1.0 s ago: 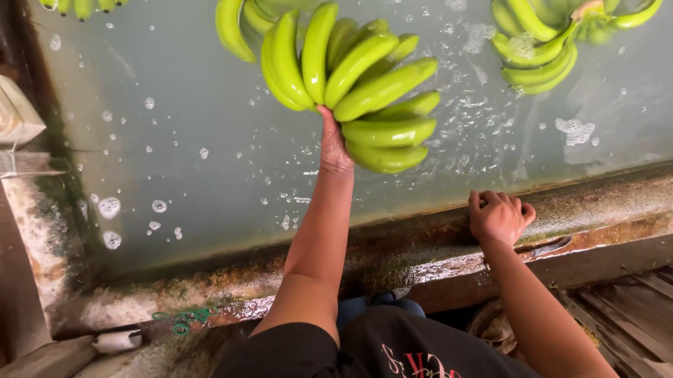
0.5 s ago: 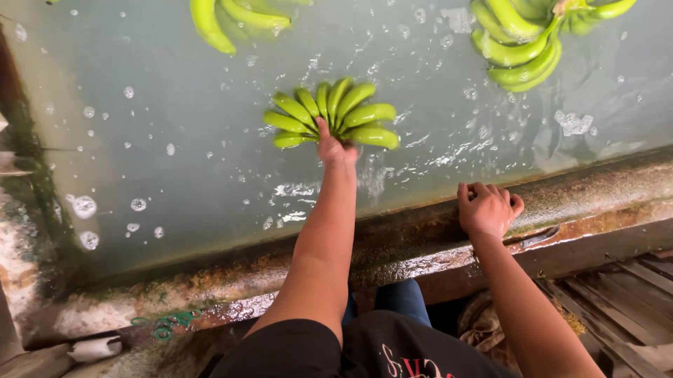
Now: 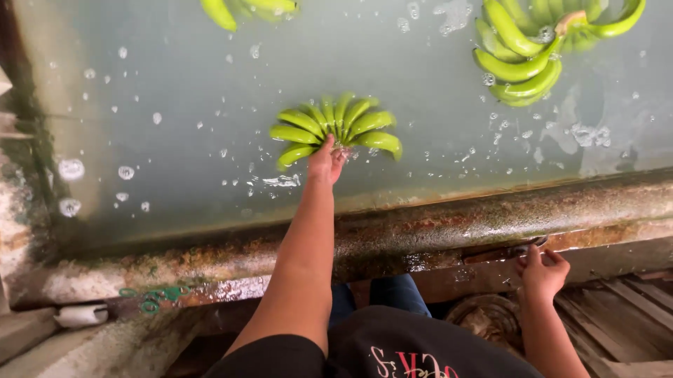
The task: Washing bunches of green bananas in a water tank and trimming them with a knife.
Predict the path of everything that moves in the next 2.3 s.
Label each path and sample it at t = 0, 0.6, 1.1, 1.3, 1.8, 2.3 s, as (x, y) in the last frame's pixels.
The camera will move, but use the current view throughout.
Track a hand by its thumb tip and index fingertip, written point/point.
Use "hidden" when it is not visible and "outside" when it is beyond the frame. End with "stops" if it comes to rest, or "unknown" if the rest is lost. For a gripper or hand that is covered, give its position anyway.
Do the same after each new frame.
fan-shaped bunch of green bananas: (335, 128) (327, 131) (323, 131) (321, 131) (312, 128) (303, 135)
dark curved knife: (507, 251) (528, 231) (392, 111) (336, 132) hidden hidden
left hand: (332, 134)/(334, 133) (333, 141)/(324, 138) (328, 139)/(321, 137) (329, 139)/(319, 136) (332, 136)/(320, 132) (318, 143)/(314, 142)
right hand: (531, 243)/(549, 246) (572, 220)/(583, 221) (415, 115)/(417, 112) (378, 143)/(364, 123) (367, 154)/(343, 135) (350, 135)/(335, 118)

